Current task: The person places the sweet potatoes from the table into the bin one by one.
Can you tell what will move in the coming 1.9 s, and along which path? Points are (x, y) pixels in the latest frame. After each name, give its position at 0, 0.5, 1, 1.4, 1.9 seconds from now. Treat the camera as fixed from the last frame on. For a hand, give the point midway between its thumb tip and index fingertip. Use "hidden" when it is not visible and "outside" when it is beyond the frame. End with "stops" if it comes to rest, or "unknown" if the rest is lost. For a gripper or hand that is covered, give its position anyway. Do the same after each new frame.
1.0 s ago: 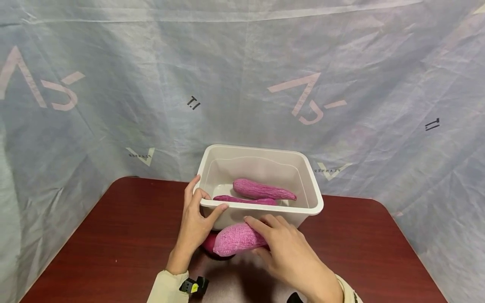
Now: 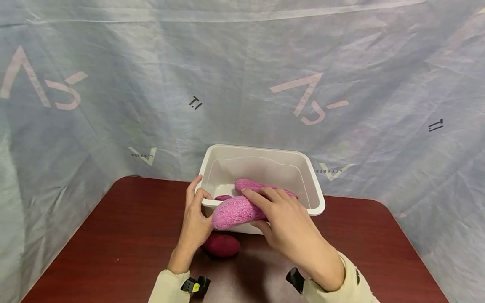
light purple ridged sweet potato: (242, 211) (239, 191) (236, 173) (230, 173) (232, 190)
right hand: (246, 208) (245, 188) (240, 173) (235, 171) (229, 169)

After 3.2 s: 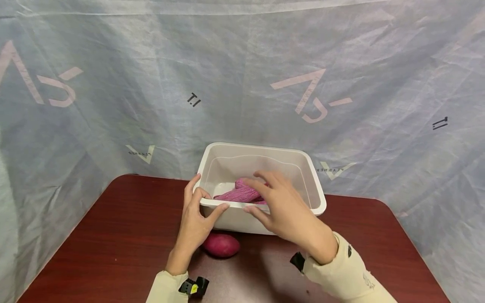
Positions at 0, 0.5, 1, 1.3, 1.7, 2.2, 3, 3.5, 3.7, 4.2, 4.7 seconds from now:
right hand: (243, 195) (241, 227) (234, 241) (226, 245) (221, 242) (218, 240) (217, 243) (219, 242) (219, 242) (223, 244) (226, 242)

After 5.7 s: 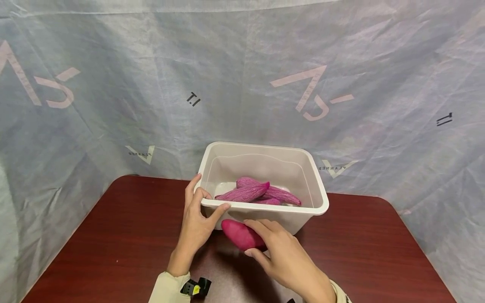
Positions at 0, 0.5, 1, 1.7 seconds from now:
smooth dark red sweet potato: (243, 236) (246, 229) (252, 208) (244, 180)
right hand: (246, 238) (250, 231) (254, 210) (245, 181)

